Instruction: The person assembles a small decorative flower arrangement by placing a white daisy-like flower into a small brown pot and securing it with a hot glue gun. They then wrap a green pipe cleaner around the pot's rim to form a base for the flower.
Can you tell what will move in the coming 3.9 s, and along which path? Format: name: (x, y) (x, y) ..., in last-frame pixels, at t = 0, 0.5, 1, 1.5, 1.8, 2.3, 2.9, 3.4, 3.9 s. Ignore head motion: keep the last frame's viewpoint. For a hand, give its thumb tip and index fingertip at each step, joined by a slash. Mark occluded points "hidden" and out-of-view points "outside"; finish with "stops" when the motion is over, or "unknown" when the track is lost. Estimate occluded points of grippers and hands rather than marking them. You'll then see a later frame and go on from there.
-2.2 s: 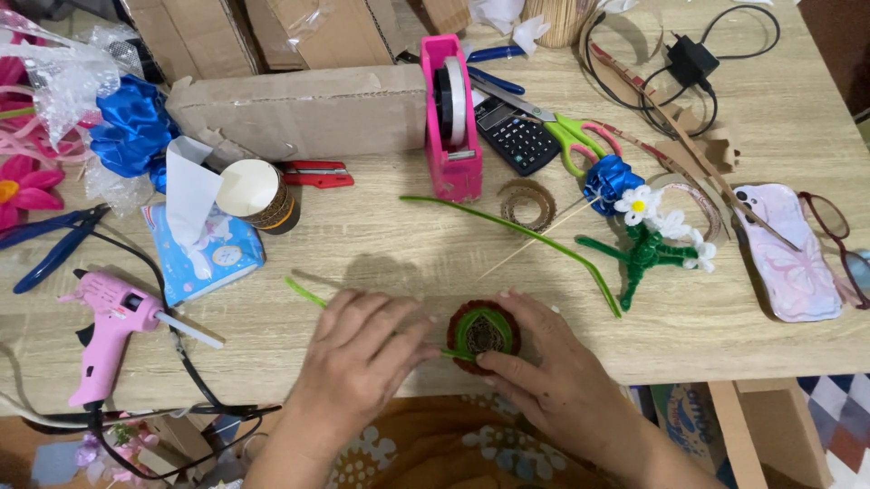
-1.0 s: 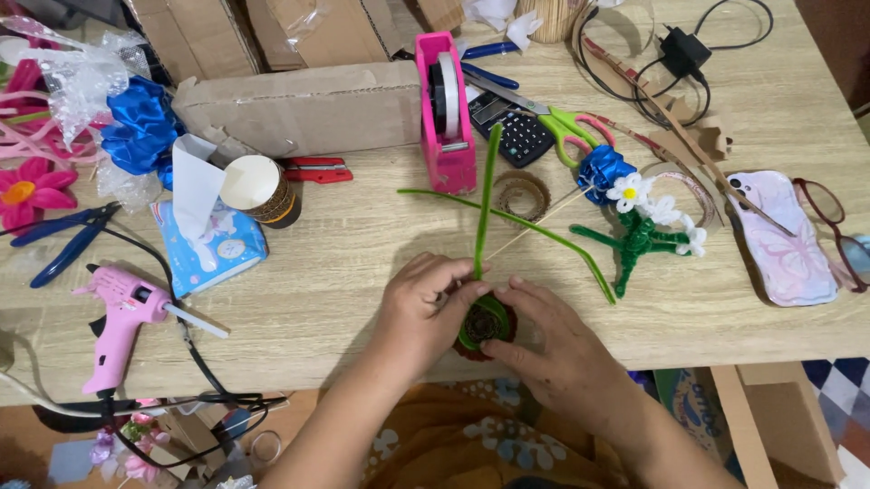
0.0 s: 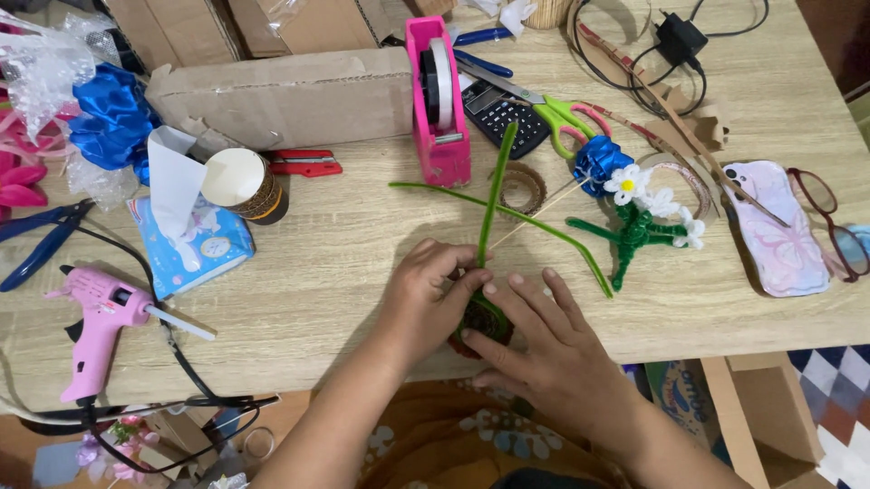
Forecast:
green pipe cleaner: (481, 265) (485, 268) (488, 287) (471, 296) (474, 298) (481, 304) (487, 304) (491, 305) (494, 304)
left hand: (483, 273)/(482, 263) (483, 283)/(490, 258) (477, 314)/(478, 264) (498, 365)/(457, 294) (507, 355)/(459, 315) (506, 356)/(465, 322) (505, 344)/(503, 312) (501, 338)/(504, 325) (502, 351)/(509, 319)
right hand: (470, 378)/(465, 334) (535, 283)/(545, 246) (567, 264)/(540, 262) (593, 276)/(544, 263) (608, 291)/(547, 276) (604, 320)/(547, 301) (585, 339)/(533, 322) (515, 335)/(499, 332) (529, 325)/(572, 285)

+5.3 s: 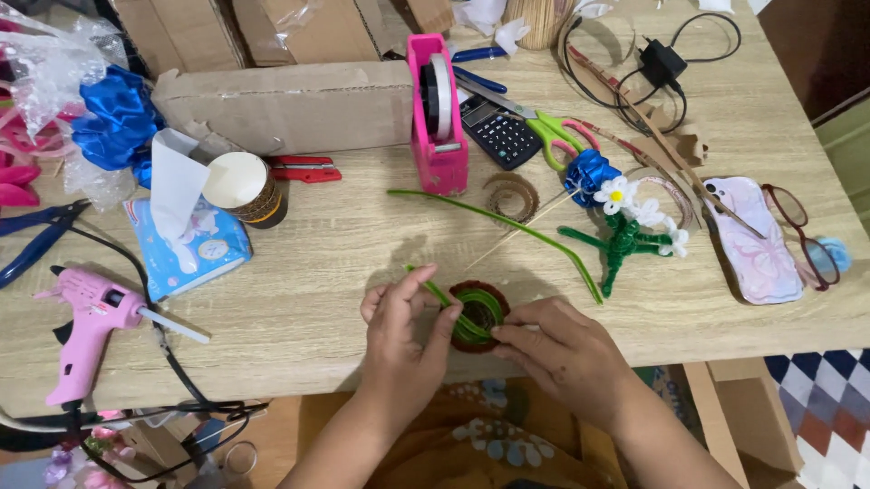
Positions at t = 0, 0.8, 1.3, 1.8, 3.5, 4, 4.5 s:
small brown pot: (476, 316) (474, 314) (475, 315) (476, 314) hidden (462, 303) (478, 317)
green pipe cleaner: (469, 319) (469, 315) (470, 316) (471, 314) hidden (457, 296) (481, 313)
left hand: (457, 315)/(437, 270) (450, 310)/(425, 252) (447, 311)/(436, 253) (461, 305)/(419, 246) unknown
right hand: (495, 349)/(495, 329) (508, 339)/(493, 325) (509, 338)/(490, 328) (511, 335)/(492, 328) (591, 444)/(604, 391) outside/(602, 478) (508, 279)/(472, 263)

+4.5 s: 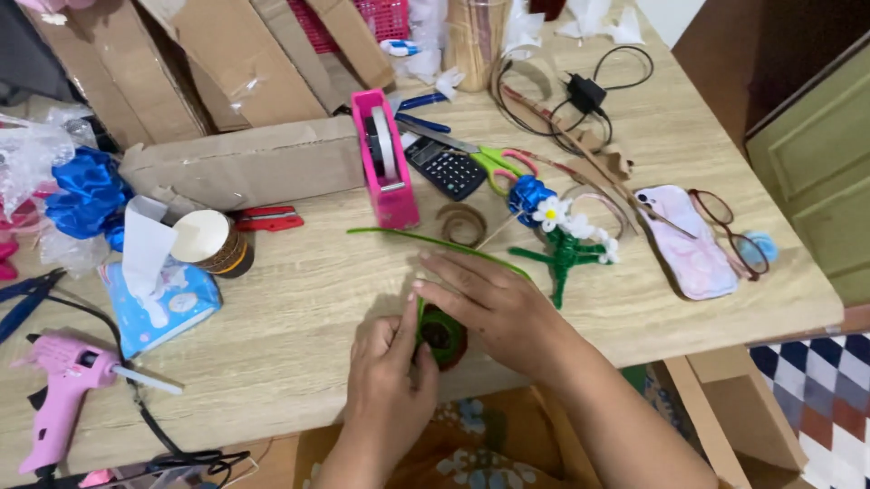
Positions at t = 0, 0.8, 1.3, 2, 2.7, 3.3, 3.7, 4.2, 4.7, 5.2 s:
left hand: (421, 348)/(414, 293) (433, 343)/(414, 318) (463, 390)/(435, 360) (449, 375)/(450, 377) (453, 368)/(439, 373) (452, 375)/(450, 376) (455, 370)/(449, 367) (426, 369)/(436, 369) (443, 374)/(437, 375) (447, 377)/(439, 378)
right hand: (455, 300)/(417, 289) (466, 319)/(454, 310) (468, 320)/(460, 312) (472, 319)/(461, 312) (466, 347)/(451, 321) (451, 341)/(454, 324) (462, 358)/(448, 324) (455, 347)/(461, 340) (461, 361)/(481, 359) (457, 362)/(480, 361)

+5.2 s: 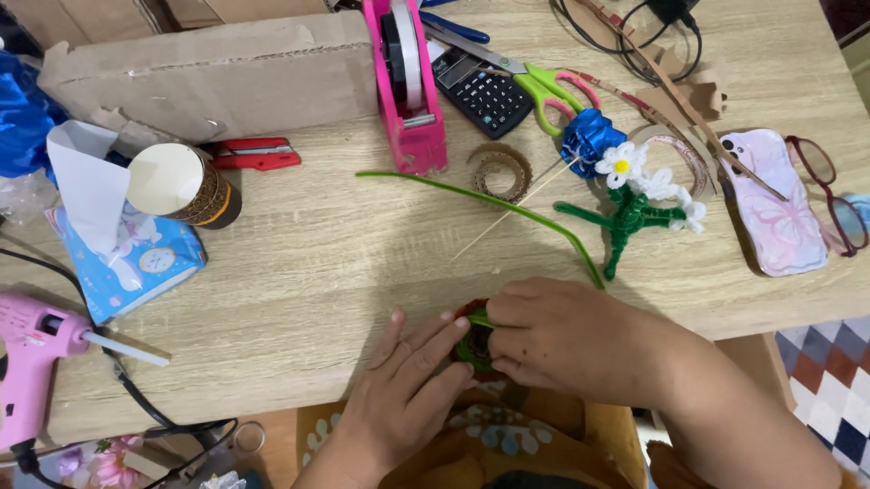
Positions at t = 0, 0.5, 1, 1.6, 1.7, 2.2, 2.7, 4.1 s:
left hand: (474, 375)/(464, 378) (496, 386)/(481, 366) (503, 393)/(487, 370) (478, 366)/(484, 367) (478, 370)/(483, 366) (482, 383)/(493, 363) (497, 377)/(493, 362) (498, 396)/(497, 367)
right hand: (488, 364)/(516, 363) (488, 360)/(503, 349) (509, 322)/(489, 302) (511, 314)/(492, 317) (514, 315)/(497, 317) (510, 316)/(494, 311) (501, 317)/(495, 320) (514, 359)/(505, 350)

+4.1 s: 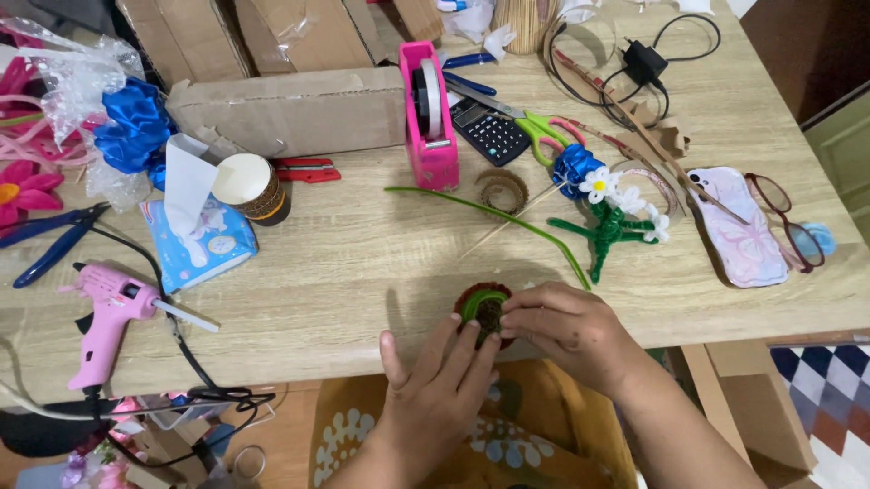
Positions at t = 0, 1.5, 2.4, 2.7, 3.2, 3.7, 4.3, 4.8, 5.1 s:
left hand: (496, 361)/(495, 333) (474, 367)/(488, 340) (485, 352)/(486, 334) (487, 355)/(484, 332) (489, 357)/(485, 334) (487, 345)/(482, 331) (488, 351)/(483, 332) (492, 356)/(478, 335) (494, 357)/(484, 342)
right hand: (510, 326)/(503, 317) (494, 324)/(485, 317) (488, 325)/(480, 306) (493, 326)/(487, 292) (499, 324)/(491, 299) (523, 334)/(493, 300) (518, 320)/(492, 293) (504, 326)/(493, 314) (504, 328)/(492, 313)

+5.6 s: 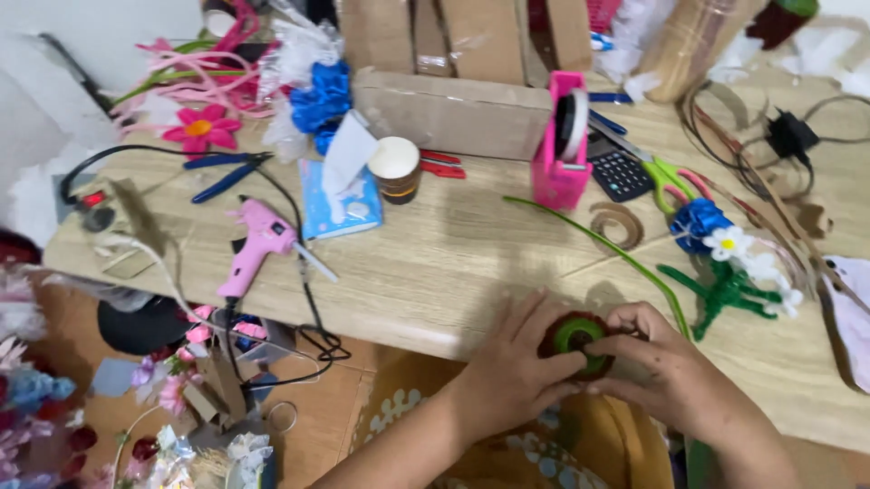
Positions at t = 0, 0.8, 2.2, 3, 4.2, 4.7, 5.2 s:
small brown pot: (576, 346) (159, 400) (250, 283) (245, 278) (253, 279) (265, 293) (531, 329)
green pipe cleaner: (579, 342) (156, 399) (250, 279) (247, 275) (253, 279) (263, 293) (533, 328)
pink hot glue gun: (261, 239) (261, 239) (356, 216) (365, 243) (400, 253) stops
left hand: (579, 378)/(575, 360) (208, 414)/(170, 409) (285, 293)/(258, 278) (276, 300)/(238, 269) (265, 313)/(257, 285) (290, 326)/(266, 301) (536, 363)/(526, 335)
right hand: (590, 389)/(583, 353) (271, 301)/(284, 294) (379, 272)/(382, 258) (374, 282)/(382, 276) (424, 284)/(421, 276) (425, 277)/(441, 253) (568, 358)/(580, 317)

